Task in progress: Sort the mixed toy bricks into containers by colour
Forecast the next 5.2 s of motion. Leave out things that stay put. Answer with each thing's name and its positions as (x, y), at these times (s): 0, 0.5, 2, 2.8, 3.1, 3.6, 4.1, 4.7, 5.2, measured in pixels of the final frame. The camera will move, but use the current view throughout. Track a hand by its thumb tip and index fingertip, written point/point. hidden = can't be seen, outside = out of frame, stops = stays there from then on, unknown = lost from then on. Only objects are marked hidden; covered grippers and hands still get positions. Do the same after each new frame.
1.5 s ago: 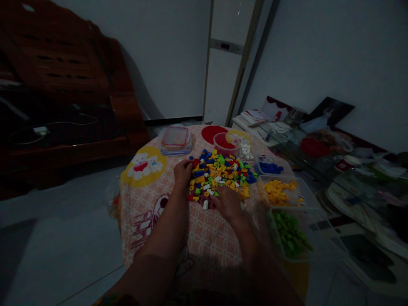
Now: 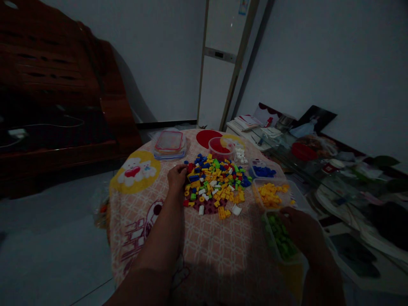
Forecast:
right hand: (279, 214)/(277, 216) (218, 193)/(214, 195) (262, 217)/(261, 216) (220, 187)/(220, 192) (216, 189)/(217, 191) (218, 190)/(218, 193) (260, 204)/(260, 205) (232, 199)/(229, 202) (208, 186)/(205, 186)

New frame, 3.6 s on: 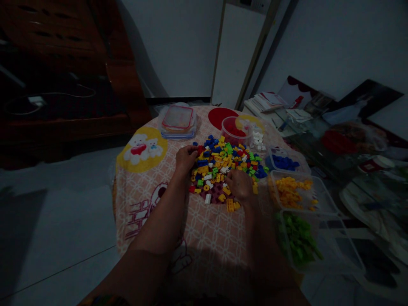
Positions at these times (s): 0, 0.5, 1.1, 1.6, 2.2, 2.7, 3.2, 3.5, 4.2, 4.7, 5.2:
small green brick: hidden hidden hidden (217, 167) (235, 181) (300, 210) hidden hidden hidden hidden hidden
small green brick: hidden hidden hidden hidden hidden hidden hidden hidden (215, 170) (214, 175) (261, 189)
right hand: (228, 178)/(228, 180) (276, 201)/(275, 201) (243, 190)/(239, 192) (217, 172)/(214, 171) (235, 184)/(235, 182) (294, 212)/(295, 208) (261, 188)/(260, 187) (262, 187)/(259, 187) (215, 174)/(217, 177) (215, 176)/(214, 179) (261, 193)/(259, 192)

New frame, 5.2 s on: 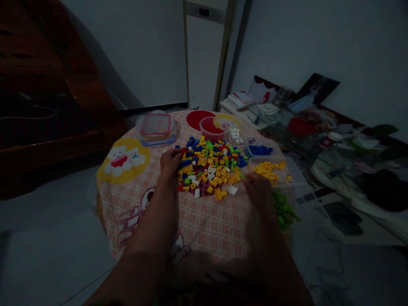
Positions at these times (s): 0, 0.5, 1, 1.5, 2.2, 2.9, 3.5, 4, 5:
left hand: (180, 156)/(181, 151) (177, 160)/(178, 156) (175, 169)/(178, 162) (176, 168)/(177, 161) (176, 170)/(178, 163) (175, 174)/(180, 163) (175, 173)/(181, 164) unknown
right hand: (243, 179)/(242, 179) (245, 184)/(241, 182) (203, 174)/(200, 172) (204, 171)/(205, 167) (273, 193)/(270, 190) (190, 173)/(192, 172) (214, 180)/(212, 182) (271, 189)/(270, 187) (185, 185)/(189, 181)

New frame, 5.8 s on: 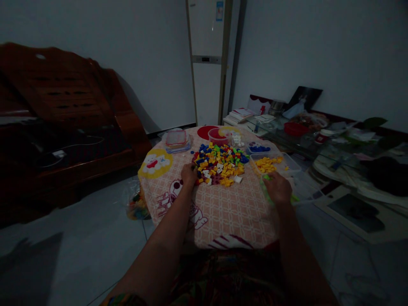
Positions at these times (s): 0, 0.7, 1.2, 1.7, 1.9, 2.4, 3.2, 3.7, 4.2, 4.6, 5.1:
small yellow brick: hidden hidden hidden hidden hidden hidden (238, 172) (249, 158) hidden hidden hidden
left hand: (196, 168)/(197, 166) (214, 176)/(215, 170) (225, 183)/(228, 177) (221, 181)/(225, 178) (218, 180)/(222, 178) (221, 179)/(223, 178) (237, 174)/(237, 172) (248, 165)/(250, 157) (244, 169)/(249, 164) (256, 167)/(255, 169) (261, 169)/(267, 171)
right hand: (264, 180)/(265, 178) (237, 192)/(234, 190) (226, 182)/(225, 187) (246, 178)/(246, 183) (267, 176)/(268, 173) (242, 188)/(239, 190) (243, 188)/(240, 191) (244, 190)/(240, 191) (244, 190)/(240, 192) (244, 193)/(240, 195) (243, 196)/(238, 192)

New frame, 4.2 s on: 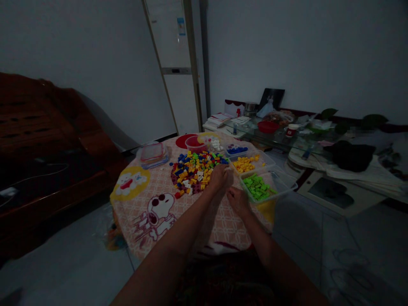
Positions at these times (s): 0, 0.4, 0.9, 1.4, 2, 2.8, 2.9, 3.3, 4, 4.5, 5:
left hand: (225, 172)/(229, 167) (236, 168)/(236, 171) (241, 170)/(247, 171) (248, 168)/(255, 171) (251, 189)/(260, 196) (207, 171)/(210, 171) (209, 174)/(211, 173) (222, 177)/(220, 174) (225, 166)/(227, 158) (220, 173)/(223, 169) (222, 175)/(223, 171)

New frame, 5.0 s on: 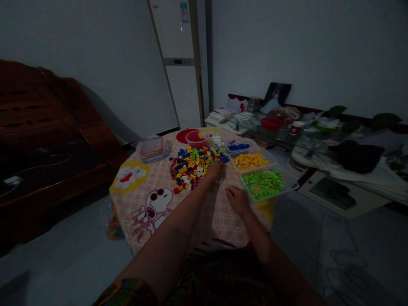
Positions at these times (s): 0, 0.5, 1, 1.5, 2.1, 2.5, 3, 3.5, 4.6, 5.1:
small yellow brick: hidden hidden hidden (224, 169) (235, 160) hidden hidden hidden hidden hidden
left hand: (222, 171)/(224, 168) (227, 163)/(228, 159) (223, 167)/(226, 162) (223, 173)/(224, 174) (234, 162)/(236, 155) (220, 166)/(224, 157) (212, 175)/(214, 170) (212, 174)/(213, 170) (215, 173)/(220, 171) (212, 171)/(217, 171)

